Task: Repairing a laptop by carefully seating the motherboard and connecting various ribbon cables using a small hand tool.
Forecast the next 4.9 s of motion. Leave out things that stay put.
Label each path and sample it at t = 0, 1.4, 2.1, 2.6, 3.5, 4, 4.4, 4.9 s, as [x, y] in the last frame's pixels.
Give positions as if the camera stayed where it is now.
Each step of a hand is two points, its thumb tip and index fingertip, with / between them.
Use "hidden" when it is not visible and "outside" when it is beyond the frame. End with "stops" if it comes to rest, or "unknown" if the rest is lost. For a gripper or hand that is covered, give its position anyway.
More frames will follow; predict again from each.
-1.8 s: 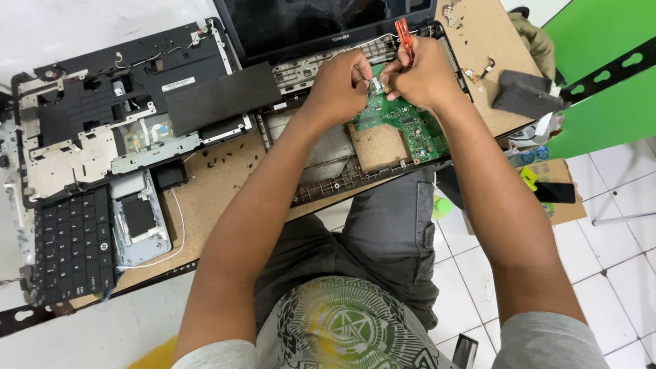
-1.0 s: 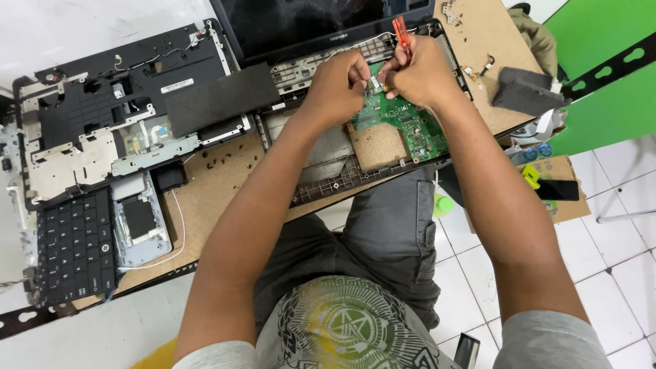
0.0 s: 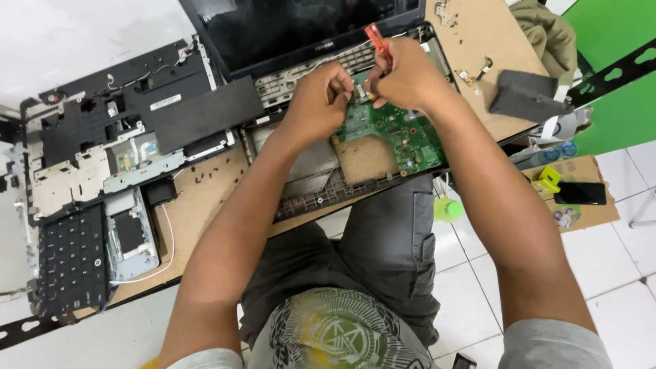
red-handled screwdriver: [380, 47] [371, 60] [372, 54] [370, 56] [385, 52] [388, 53] [392, 46] [373, 64]
right hand: [379, 84]/[393, 69] [377, 91]/[386, 83] [377, 88]/[385, 79] [381, 89]/[385, 81] [386, 85]/[395, 77] [383, 77]/[404, 77] [378, 85]/[398, 70] [360, 101]/[385, 83]

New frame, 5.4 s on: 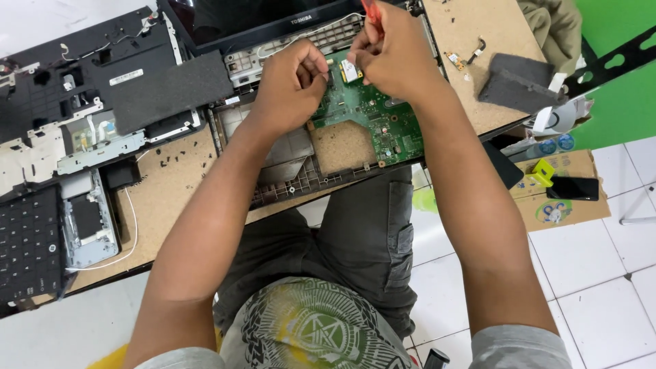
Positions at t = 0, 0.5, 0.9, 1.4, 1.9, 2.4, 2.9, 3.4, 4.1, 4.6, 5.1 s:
red-handled screwdriver: [373, 14] [359, 17] [362, 18] [374, 4] [367, 16] [347, 33] stops
small wireless card with white label: [350, 71] [344, 78] [342, 77] [339, 74] [323, 77] [312, 77] [316, 80] stops
left hand: [321, 81]/[327, 77] [321, 79]/[328, 76] [321, 79]/[327, 76] [329, 67]/[339, 58] [327, 72]/[306, 75] [308, 77]/[316, 75] [318, 77]/[322, 71] [322, 95]/[321, 70] [313, 91]/[309, 106] [311, 88]/[304, 108] [308, 87]/[306, 104]
right hand: [350, 53]/[368, 43] [347, 62]/[372, 51] [345, 63]/[372, 50] [339, 58]/[379, 42] [331, 47]/[373, 46] [322, 61]/[355, 57] [324, 61]/[350, 59] [325, 60]/[351, 59] stops

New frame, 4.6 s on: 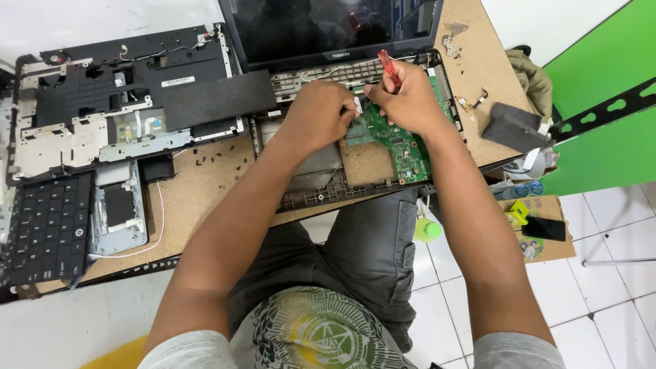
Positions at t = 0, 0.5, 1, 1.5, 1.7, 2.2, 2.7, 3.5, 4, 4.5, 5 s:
red-handled screwdriver: [391, 71] [391, 68] [392, 68] [393, 68] [393, 65] [481, 29] [487, 55] stops
left hand: [348, 111]/[341, 127] [347, 111]/[344, 123] [359, 117]/[350, 103] [358, 117]/[351, 98] [359, 116]/[351, 99] [358, 116]/[351, 95] [358, 115]/[352, 103] [359, 118]/[353, 103] [353, 114]/[351, 93] [355, 109]/[345, 78] [351, 110]/[357, 72]
right hand: [368, 88]/[393, 91] [368, 86]/[395, 91] [368, 85]/[393, 89] [369, 87]/[393, 89] [368, 85]/[392, 88] [451, 30]/[461, 52] [455, 51]/[471, 70] [449, 58]/[469, 77] [446, 59]/[467, 79] [450, 57]/[463, 76] [450, 58]/[470, 77]

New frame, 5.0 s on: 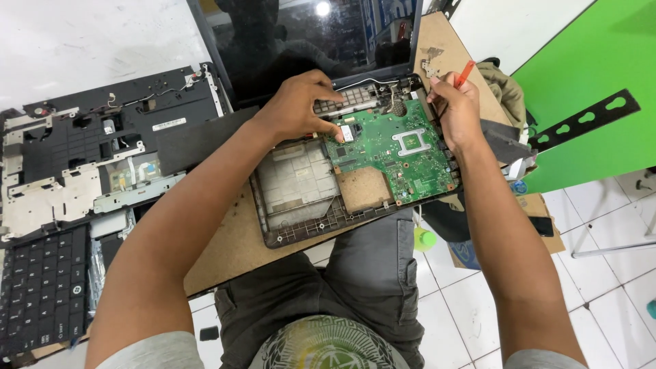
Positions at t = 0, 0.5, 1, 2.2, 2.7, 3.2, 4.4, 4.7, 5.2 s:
red-handled screwdriver: [460, 79] [465, 79] [467, 81] [468, 82] [467, 82] [466, 81] [375, 93] [364, 104] [360, 108]
left hand: [343, 138]/[345, 101] [342, 140]/[342, 108] [341, 138]/[340, 111] [342, 138]/[341, 110] [342, 142]/[339, 112] [343, 146]/[342, 109] [331, 142]/[336, 135] [320, 135]/[335, 129] [329, 139]/[334, 129]
right hand: [431, 82]/[451, 99] [436, 80]/[457, 97] [437, 81]/[460, 100] [439, 81]/[460, 97] [438, 82]/[460, 99] [436, 82]/[457, 99] [350, 113]/[374, 116] [346, 133]/[365, 126] [346, 132]/[363, 130]

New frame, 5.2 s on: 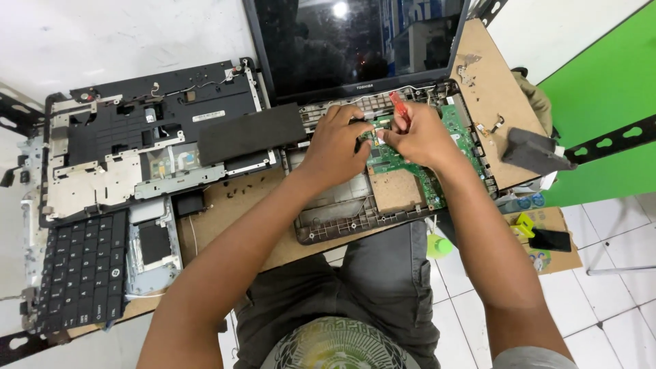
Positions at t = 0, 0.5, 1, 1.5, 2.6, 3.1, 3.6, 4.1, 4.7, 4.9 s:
left hand: [368, 140]/[372, 130] [369, 133]/[375, 132] [380, 124]/[381, 136] [370, 119]/[388, 113] [364, 126]/[376, 123] [379, 143]/[374, 129] [379, 143]/[374, 132] [376, 143]/[370, 127] [375, 143]/[372, 133] [379, 143]/[377, 128]
right hand: [384, 133]/[403, 132] [386, 132]/[404, 131] [389, 120]/[406, 128] [389, 119]/[406, 128] [388, 119]/[408, 127] [386, 124]/[407, 128] [391, 125]/[408, 129] [386, 130]/[403, 131] stops

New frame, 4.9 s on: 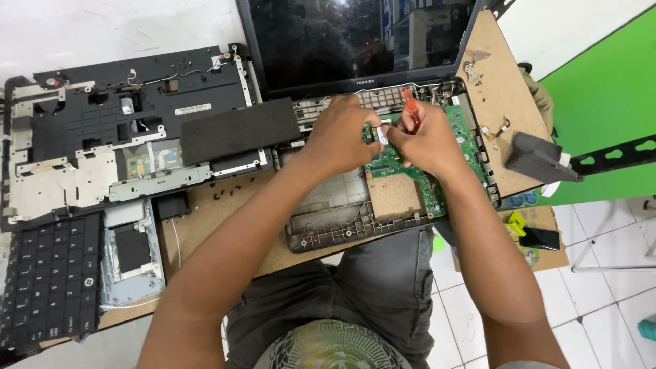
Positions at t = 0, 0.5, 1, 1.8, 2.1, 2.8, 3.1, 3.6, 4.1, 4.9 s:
left hand: [377, 146]/[376, 130] [383, 104]/[392, 100] [332, 76]/[344, 85] [220, 196]/[225, 208] [204, 191]/[207, 203] [169, 224]/[184, 230] [177, 216]/[186, 229] [204, 198]/[213, 194] [210, 194]/[221, 188] [198, 204]/[195, 221]
right hand: [386, 130]/[405, 133] [392, 116]/[417, 127] [387, 116]/[415, 126] [387, 116]/[410, 127] [387, 115]/[417, 128] [387, 119]/[418, 133] stops

